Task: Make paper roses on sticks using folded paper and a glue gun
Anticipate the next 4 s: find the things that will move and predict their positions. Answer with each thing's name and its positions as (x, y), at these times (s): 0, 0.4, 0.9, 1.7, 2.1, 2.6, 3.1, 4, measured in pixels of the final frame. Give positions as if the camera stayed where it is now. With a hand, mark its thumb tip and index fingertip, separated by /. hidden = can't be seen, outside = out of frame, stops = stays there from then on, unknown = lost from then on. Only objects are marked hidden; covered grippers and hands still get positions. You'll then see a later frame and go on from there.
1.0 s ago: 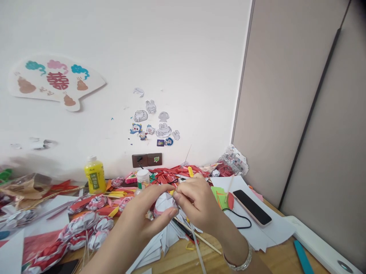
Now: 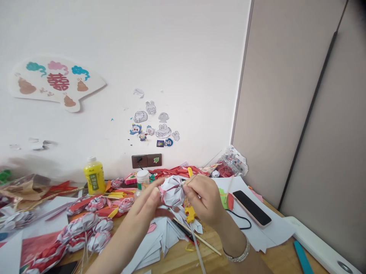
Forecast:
pink and white paper rose on a stick: (172, 191) (171, 190) (171, 195) (178, 198) (178, 198) (163, 199) (159, 192) (148, 176)
left hand: (164, 187)/(172, 179) (177, 197)/(169, 178) (175, 201)/(170, 178) (170, 210)/(185, 195) (167, 212)/(188, 199) (156, 208)/(166, 192) (156, 192)/(159, 175) (162, 183)/(164, 185)
right hand: (186, 186)/(190, 201) (186, 185)/(191, 200) (183, 185)/(193, 198) (185, 185)/(196, 198) (186, 186)/(200, 200) (178, 206)/(172, 191) (170, 199)/(164, 202) (163, 192)/(162, 207)

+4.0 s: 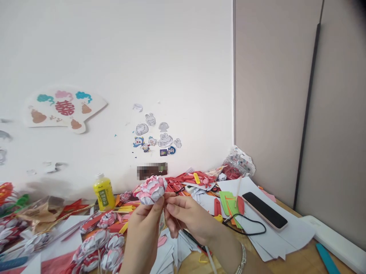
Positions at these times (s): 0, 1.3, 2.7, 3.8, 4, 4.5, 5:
pink and white paper rose on a stick: (151, 190) (153, 176) (142, 188) (179, 182) (178, 184) (134, 173) (164, 177)
left hand: (165, 196)/(168, 197) (151, 189)/(149, 180) (165, 194)/(171, 195) (169, 201)/(172, 203) (168, 201)/(171, 203) (142, 187)/(148, 195) (164, 193)/(167, 201)
right hand: (166, 205)/(167, 220) (166, 199)/(166, 213) (170, 197)/(167, 211) (184, 187)/(180, 173) (183, 191)/(178, 174) (185, 186)/(182, 175) (179, 193)/(175, 181)

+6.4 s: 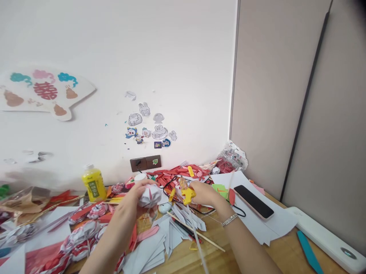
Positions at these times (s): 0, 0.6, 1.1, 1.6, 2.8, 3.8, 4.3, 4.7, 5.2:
pink and white paper rose on a stick: (150, 196) (166, 209) (179, 220) (182, 238) (182, 238) (183, 237) (157, 181) (140, 178) (146, 184)
yellow hot glue gun: (187, 193) (184, 173) (184, 178) (193, 167) (174, 177) (212, 157) (204, 167) (193, 181) (191, 185)
left hand: (148, 184)/(157, 184) (187, 212)/(182, 227) (190, 217)/(185, 228) (172, 191)/(173, 184) (175, 193)/(164, 182) (182, 251)/(189, 232) (158, 183)/(155, 174) (144, 180)/(138, 168) (144, 181)/(150, 178)
right hand: (190, 198)/(191, 193) (191, 180)/(188, 174) (196, 181)/(189, 175) (198, 173)/(196, 169) (188, 181)/(182, 178) (205, 160)/(205, 162) unknown

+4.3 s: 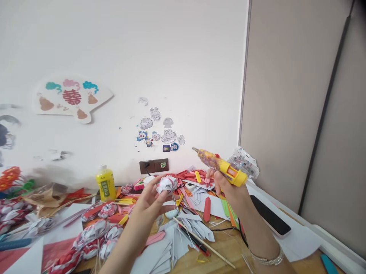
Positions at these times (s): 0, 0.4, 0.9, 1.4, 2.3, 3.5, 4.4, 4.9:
pink and white paper rose on a stick: (167, 185) (152, 181) (158, 187) (157, 188) (147, 187) (147, 187) (131, 183) (142, 182)
yellow hot glue gun: (214, 174) (202, 190) (196, 196) (187, 204) (184, 208) (179, 211) (185, 214) (188, 240)
left hand: (168, 187)/(164, 177) (156, 183)/(150, 171) (156, 184)/(161, 181) (155, 184)/(163, 185) (149, 186)/(150, 184) (146, 186)/(151, 182) (139, 186)/(130, 176) (148, 184)/(139, 177)

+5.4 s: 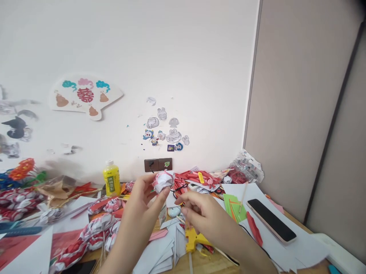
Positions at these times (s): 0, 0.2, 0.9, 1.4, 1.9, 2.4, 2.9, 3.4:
left hand: (169, 184)/(161, 177) (167, 183)/(162, 176) (168, 193)/(168, 181) (167, 194)/(167, 178) (159, 192)/(162, 176) (157, 192)/(159, 177) (159, 194)/(159, 177) (157, 193)/(156, 179)
right hand: (184, 211)/(175, 210) (190, 204)/(183, 213) (201, 210)/(186, 211) (201, 214)/(184, 208) (199, 208)/(182, 203) (197, 212)/(180, 206) (201, 211)/(183, 204) (200, 212)/(184, 208)

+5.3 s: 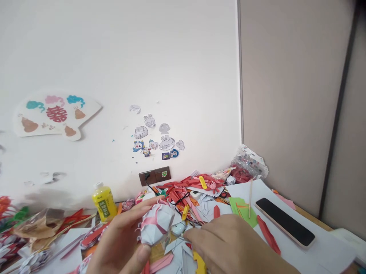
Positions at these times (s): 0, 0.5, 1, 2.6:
pink and white paper rose on a stick: (157, 221) (160, 218) (164, 212) (180, 202)
right hand: (202, 244)/(189, 247) (203, 231)/(187, 235) (202, 228)/(190, 229) (226, 226)/(207, 224)

